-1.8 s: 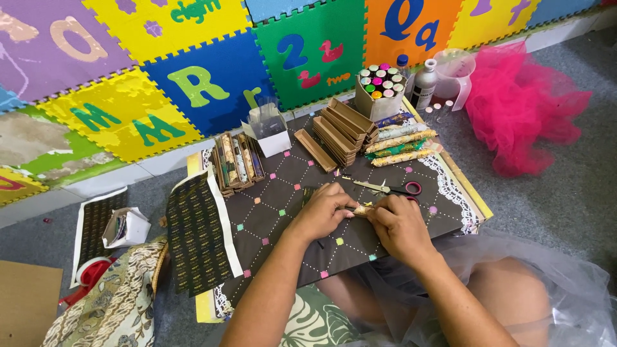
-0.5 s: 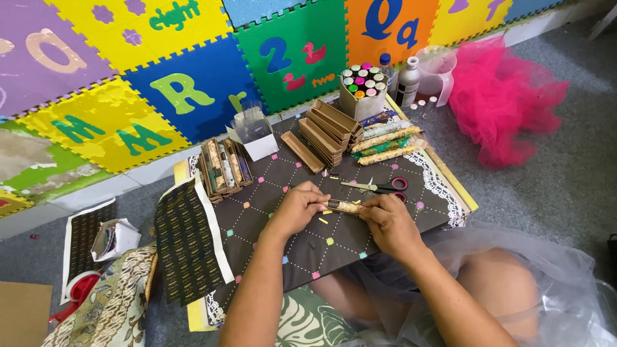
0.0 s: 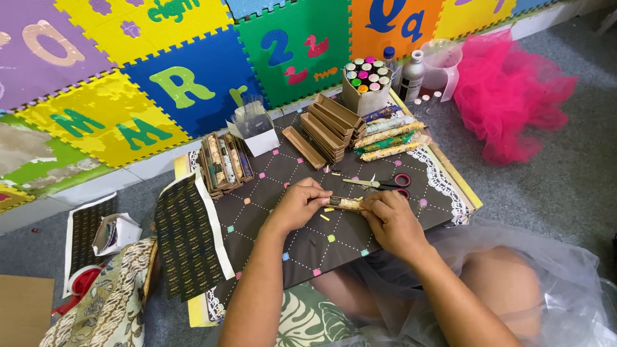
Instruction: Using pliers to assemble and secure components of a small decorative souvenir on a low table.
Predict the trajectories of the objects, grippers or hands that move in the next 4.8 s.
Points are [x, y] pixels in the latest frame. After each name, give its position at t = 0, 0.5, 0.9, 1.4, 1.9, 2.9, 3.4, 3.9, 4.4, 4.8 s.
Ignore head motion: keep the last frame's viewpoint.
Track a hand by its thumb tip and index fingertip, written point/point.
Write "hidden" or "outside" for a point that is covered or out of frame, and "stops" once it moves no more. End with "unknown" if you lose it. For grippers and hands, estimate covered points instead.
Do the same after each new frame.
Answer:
left hand: [327, 202]/[333, 196] [325, 203]/[332, 200] [325, 205]/[333, 202] [330, 209]/[333, 203] [330, 210]/[333, 205] [330, 208]/[332, 203] [332, 209]/[334, 199] [332, 209]/[334, 199] [331, 207]/[334, 200] [331, 206]/[335, 181]

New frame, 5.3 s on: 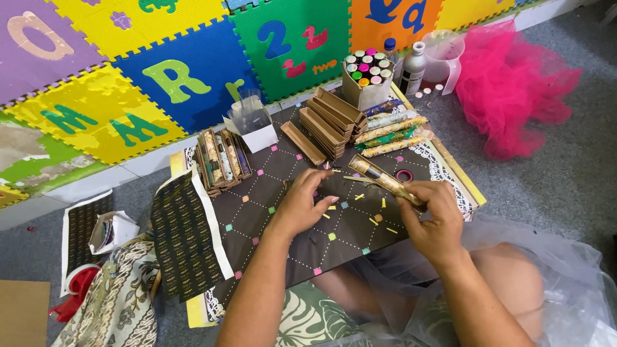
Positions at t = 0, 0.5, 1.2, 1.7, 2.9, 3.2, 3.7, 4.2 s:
narrow cardboard box with cream batik-wrapped souvenir: [385, 180] [357, 196] [349, 195] [348, 196] [350, 203] [352, 210] [354, 214] [354, 215]
left hand: [333, 201]/[332, 173] [352, 201]/[353, 186] [352, 199]/[345, 190] [351, 207]/[346, 189] [351, 207]/[357, 190] [355, 215]/[359, 200] [358, 218]/[361, 205] [359, 218]/[360, 208]
right hand: [402, 197]/[406, 190] [371, 212]/[375, 207] [361, 214]/[363, 208] [360, 215]/[360, 207] [357, 224]/[366, 208] [364, 216]/[362, 208] stops

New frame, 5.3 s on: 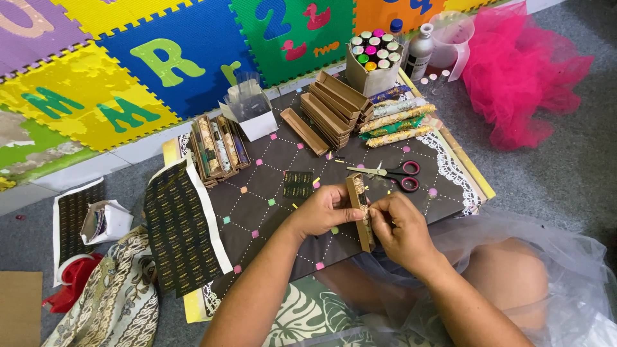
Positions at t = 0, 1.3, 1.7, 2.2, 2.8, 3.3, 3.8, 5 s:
right hand: [375, 209]/[373, 209] [389, 204]/[381, 204] [366, 220]/[371, 209] [365, 219]/[371, 208] stops

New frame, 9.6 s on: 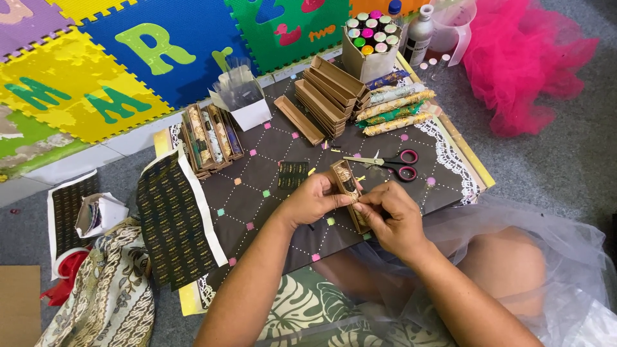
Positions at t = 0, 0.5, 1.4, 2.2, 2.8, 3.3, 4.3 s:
narrow cardboard box with cream batik-wrapped souvenir: [351, 197] [350, 197] [350, 197] [350, 196] [350, 196] [350, 197] [342, 180]
left hand: [355, 199]/[360, 186] [355, 199]/[360, 187] [355, 198]/[359, 187] [355, 198]/[359, 187] [355, 200]/[360, 186] [353, 200]/[359, 182] [337, 181]/[340, 167]
right hand: [358, 204]/[360, 196] [357, 204]/[358, 195] [357, 203]/[358, 194] [357, 202]/[358, 193] [358, 202]/[359, 196] [373, 196]/[384, 203] [359, 212]/[363, 189]

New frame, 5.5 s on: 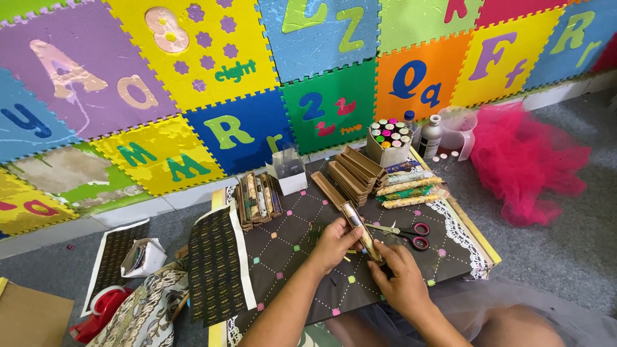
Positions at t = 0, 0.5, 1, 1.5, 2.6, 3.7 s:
narrow cardboard box with cream batik-wrapped souvenir: [363, 233] [363, 234] [363, 235] [363, 233] [366, 241] [373, 249]
left hand: [362, 230]/[364, 222] [362, 231]/[364, 223] [362, 232]/[363, 226] [363, 232]/[363, 228] [368, 239]/[364, 230] [374, 247]/[370, 234]
right hand: [372, 264]/[376, 241] [371, 264]/[376, 241] [371, 265]/[376, 241] [372, 264]/[372, 242] [376, 259]/[375, 243] [383, 252]/[377, 248]

